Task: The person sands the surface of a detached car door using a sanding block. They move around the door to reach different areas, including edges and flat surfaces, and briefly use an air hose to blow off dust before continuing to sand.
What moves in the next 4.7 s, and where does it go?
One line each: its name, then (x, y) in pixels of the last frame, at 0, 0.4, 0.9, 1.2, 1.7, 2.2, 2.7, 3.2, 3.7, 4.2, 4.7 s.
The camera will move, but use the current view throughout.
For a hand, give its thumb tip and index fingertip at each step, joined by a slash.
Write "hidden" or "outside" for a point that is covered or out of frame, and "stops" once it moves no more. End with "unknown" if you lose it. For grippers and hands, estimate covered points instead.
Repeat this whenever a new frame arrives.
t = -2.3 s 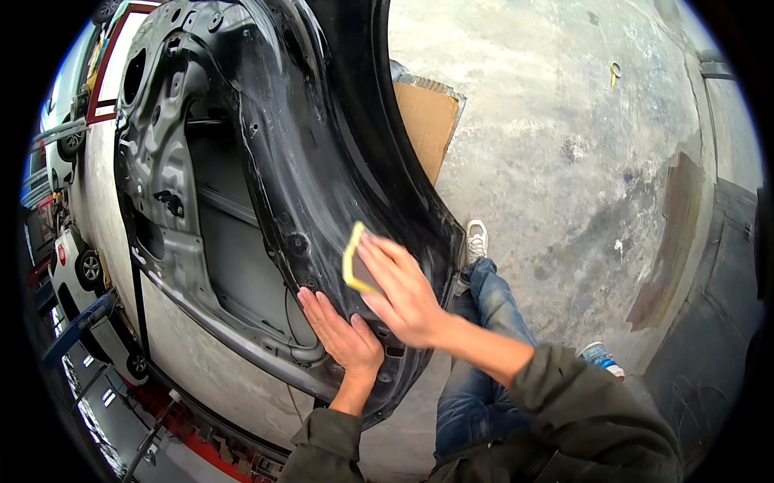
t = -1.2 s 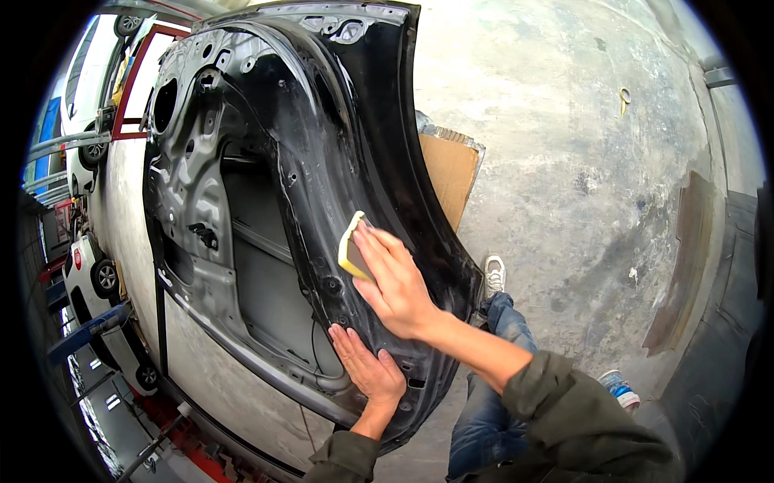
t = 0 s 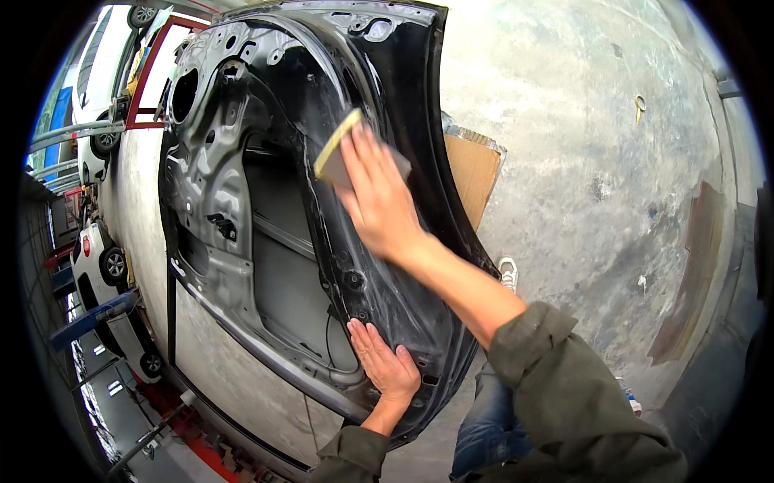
yellow and gray sanding sponge: (358, 155) (351, 149) (422, 295) (429, 332) (406, 346) (392, 289) (380, 283) (371, 238) (404, 345) (431, 325) (440, 355)
left hand: (400, 344)/(368, 320) (404, 343)/(373, 320) (404, 343)/(393, 322) (410, 356)/(400, 342) (416, 373)/(413, 365) (417, 376)/(417, 369) (418, 374)/(417, 366) (418, 377)/(417, 369) (439, 406)/(437, 396) (440, 418)/(441, 407) (434, 428)/(436, 418)
right hand: (346, 198)/(354, 142) (351, 187)/(334, 136) (435, 323)/(402, 295) (434, 345)/(408, 321) (428, 354)/(388, 342) (417, 307)/(374, 300) (396, 306)/(358, 283) (382, 262)/(355, 235) (431, 361)/(392, 353) (449, 351)/(411, 339) (450, 378)/(422, 366)

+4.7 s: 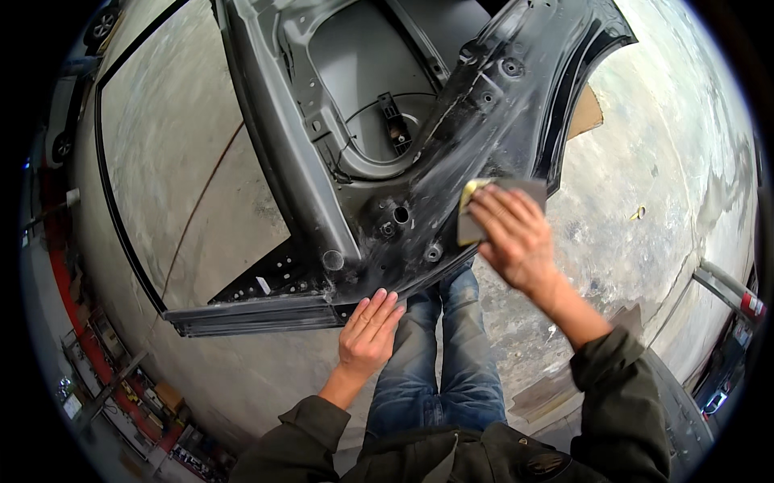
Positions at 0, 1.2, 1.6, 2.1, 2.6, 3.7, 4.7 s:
yellow and gray sanding sponge: (497, 209) (479, 241) (451, 274) (435, 264) (465, 222) (505, 164) (509, 177)
left hand: (382, 322)/(398, 307) (391, 305)/(407, 292) (390, 305)/(404, 296) (389, 304)/(401, 299) (389, 304)/(402, 299) (383, 305)/(395, 302) (381, 304)/(394, 302)
right hand: (477, 248)/(469, 210) (460, 240)/(476, 235) (437, 263)/(448, 263) (423, 258)/(441, 262) (452, 223)/(473, 223) (495, 170)/(521, 169) (478, 203)/(481, 178)

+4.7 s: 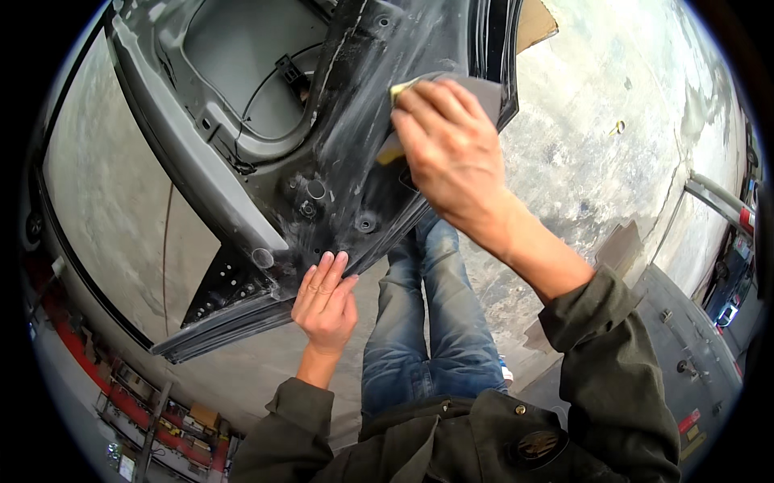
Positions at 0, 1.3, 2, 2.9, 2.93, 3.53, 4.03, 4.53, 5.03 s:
yellow and gray sanding sponge: (438, 109) (455, 14) outside (471, 93) (468, 108) (459, 119) (465, 69) outside (472, 13)
left hand: (339, 284)/(351, 279) (417, 12)/outside (409, 30)/outside (410, 19)/outside (410, 18)/outside (409, 11)/outside (406, 15)/outside (413, 25)/outside (404, 34)/outside
right hand: (406, 149)/(404, 118) (437, 34)/(457, 14) outside (456, 124)/(449, 83) (454, 139)/(447, 100) (435, 136)/(460, 102) (441, 85)/(462, 52) outside (455, 24)/(475, 3)

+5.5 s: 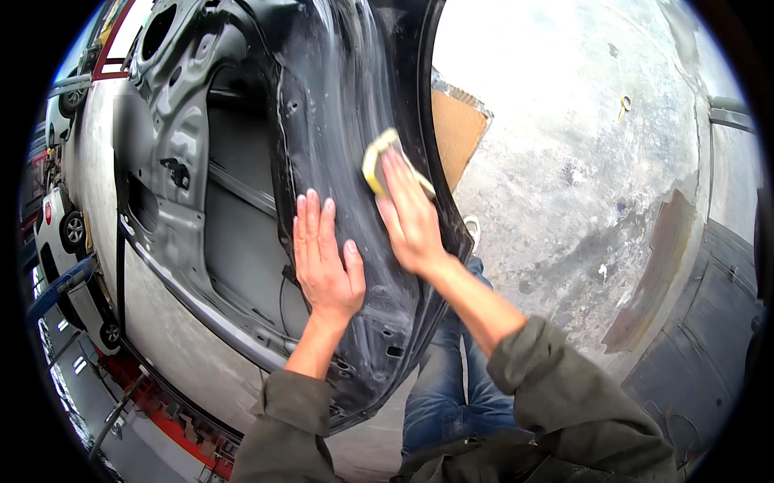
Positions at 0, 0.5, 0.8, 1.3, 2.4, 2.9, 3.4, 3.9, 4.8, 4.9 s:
yellow and gray sanding sponge: (393, 168) (461, 252) (437, 169) (456, 233) (446, 302) (438, 219) (448, 248) (414, 35) (431, 219) (431, 210)
right hand: (384, 197)/(391, 153) (464, 291)/(463, 256) (434, 204)/(417, 170) (449, 255)/(435, 223) (435, 325)/(433, 301) (420, 233)/(438, 202) (430, 269)/(443, 232) (393, 58)/(417, 35) (412, 245)/(420, 199) (415, 239)/(425, 193)

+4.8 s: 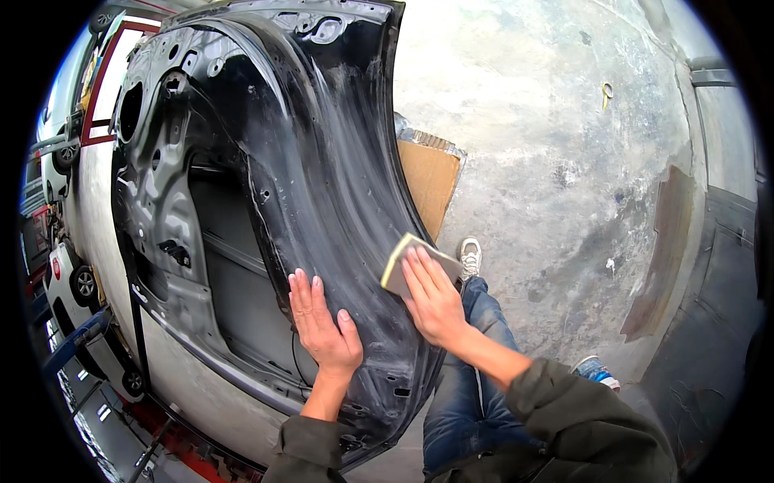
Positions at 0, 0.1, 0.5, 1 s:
yellow and gray sanding sponge: (416, 268) (414, 261) (367, 134) (439, 309)
right hand: (402, 294)/(402, 252) (404, 289)/(405, 247) (356, 166)/(375, 125) (434, 335)/(443, 305)

